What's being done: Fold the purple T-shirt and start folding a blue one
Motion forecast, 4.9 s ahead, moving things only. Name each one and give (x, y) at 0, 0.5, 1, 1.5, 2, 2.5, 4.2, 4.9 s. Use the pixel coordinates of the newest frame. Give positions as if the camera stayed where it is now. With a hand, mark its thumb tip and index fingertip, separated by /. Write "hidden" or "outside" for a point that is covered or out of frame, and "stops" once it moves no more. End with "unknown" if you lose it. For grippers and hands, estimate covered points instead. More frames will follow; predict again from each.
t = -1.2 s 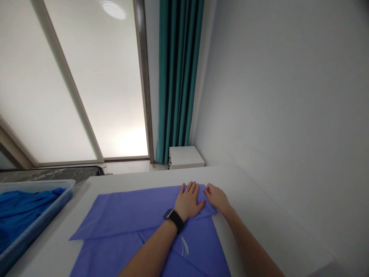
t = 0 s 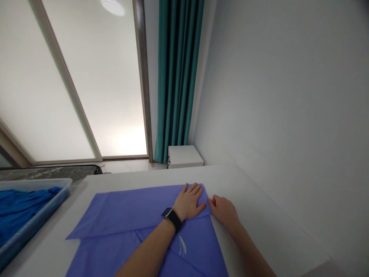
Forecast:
purple T-shirt: (147, 229) (147, 228) (148, 231) (155, 239) (152, 240) (158, 235) (161, 225) (157, 215)
left hand: (206, 204)/(204, 189) (206, 204)/(204, 188) (204, 200)/(202, 187) (166, 202)/(169, 188) (134, 208)/(137, 193) (137, 203)/(138, 189) unknown
right hand: (210, 199)/(213, 206) (213, 206)/(214, 211) (214, 202)/(214, 208) (178, 198)/(176, 189) (171, 198)/(173, 186) (174, 192)/(175, 182) (194, 181)/(193, 181) (192, 165)/(189, 166)

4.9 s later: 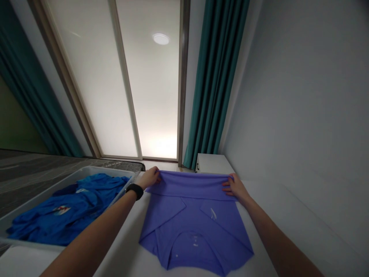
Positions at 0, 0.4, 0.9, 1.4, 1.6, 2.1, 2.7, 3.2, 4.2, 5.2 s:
purple T-shirt: (194, 218) (194, 213) (192, 220) (194, 224) (193, 224) (193, 228) (193, 230) (194, 233) (194, 236) (192, 241)
left hand: (158, 173)/(160, 175) (156, 174)/(158, 175) (146, 204)/(147, 201) (141, 226)/(145, 220) (142, 224)/(144, 221) (142, 225)/(141, 227) (138, 227)/(138, 225) (134, 226)/(136, 226) (136, 247)/(139, 242) (138, 248)/(145, 242)
right hand: (229, 176)/(224, 176) (233, 181)/(229, 179) (243, 214)/(237, 210) (247, 232)/(243, 233) (246, 231)/(243, 227) (249, 234)/(244, 227) (249, 235)/(246, 228) (251, 233)/(246, 224) (248, 244)/(246, 241) (237, 241)/(232, 229)

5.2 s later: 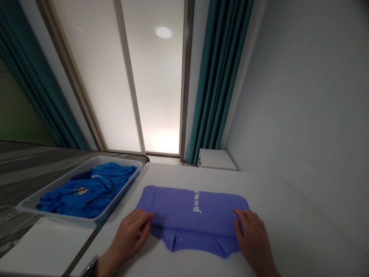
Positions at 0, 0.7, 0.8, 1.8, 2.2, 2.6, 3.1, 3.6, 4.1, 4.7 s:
purple T-shirt: (196, 218) (196, 220) (196, 220) (197, 220) (195, 210) (195, 197) (198, 171) (195, 200) stops
left hand: (150, 221)/(155, 217) (167, 183)/(164, 187) (167, 184)/(164, 187) (159, 195)/(157, 193) (159, 189)/(156, 188) (159, 178)/(157, 178) (157, 168)/(157, 168) (145, 205)/(152, 203) (146, 206)/(151, 204) (159, 189)/(161, 189)
right hand: (235, 219)/(232, 210) (207, 207)/(207, 193) (207, 207)/(207, 194) (233, 202)/(233, 201) (231, 194)/(231, 194) (231, 185)/(231, 185) (238, 177)/(234, 176) (248, 220)/(241, 216) (251, 218)/(243, 211) (243, 193)/(239, 190)

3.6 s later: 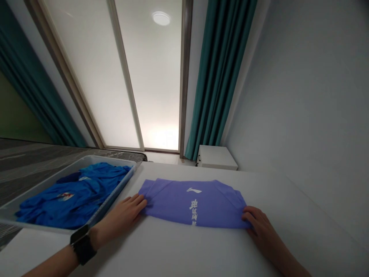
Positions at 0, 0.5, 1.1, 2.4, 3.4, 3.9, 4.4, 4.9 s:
purple T-shirt: (193, 204) (193, 203) (194, 203) (190, 200) (192, 200) (199, 200) stops
left hand: (137, 211)/(146, 208) (139, 212)/(145, 209) (153, 194)/(156, 192) (131, 204)/(137, 201) (131, 208)/(133, 212) (138, 205)/(144, 200) (138, 210)/(142, 206) (146, 189)/(151, 179)
right hand: (251, 227)/(243, 221) (254, 225)/(245, 216) (246, 197)/(241, 193) (148, 197)/(140, 200) (139, 206)/(136, 208) (160, 181)/(161, 182) (158, 181)/(155, 180) (162, 179)/(165, 181)

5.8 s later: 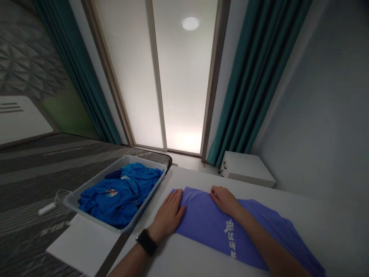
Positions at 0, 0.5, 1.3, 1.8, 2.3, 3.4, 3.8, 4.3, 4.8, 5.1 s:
purple T-shirt: (234, 227) (234, 227) (223, 221) (223, 221) (224, 220) (219, 217) stops
left hand: (185, 207)/(183, 192) (178, 200)/(178, 190) (240, 224)/(250, 218) (289, 234)/(305, 240) (295, 254)/(303, 259) (289, 259)/(306, 262) (287, 258)/(303, 256) (285, 254)/(297, 254) (296, 246)/(293, 246) (293, 241)/(290, 240)
right hand: (211, 192)/(212, 195) (220, 194)/(219, 195) (281, 220)/(267, 214) (315, 254)/(302, 256) outside (287, 216)/(285, 220) (290, 218)/(289, 223) (304, 248)/(307, 260) outside/(311, 273) (311, 270)/(311, 276)

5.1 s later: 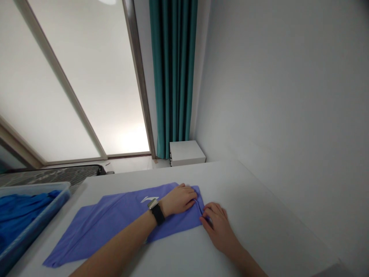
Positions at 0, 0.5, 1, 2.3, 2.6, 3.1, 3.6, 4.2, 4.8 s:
purple T-shirt: (137, 215) (141, 218) (140, 217) (153, 217) stops
left hand: (195, 203)/(194, 203) (183, 193)/(188, 184) (177, 210)/(181, 196) (109, 197)/(110, 199) (109, 197)/(111, 197) (107, 199)/(112, 192) (100, 201)/(106, 193) (99, 201)/(106, 199) (102, 206)/(109, 201)
right hand: (204, 217)/(204, 222) (208, 217)/(204, 212) (194, 213)/(186, 208) (193, 185)/(190, 180) (196, 186)/(191, 181) (182, 185)/(182, 180) (199, 183)/(193, 182) (194, 184)/(187, 182) (194, 192)/(189, 184)

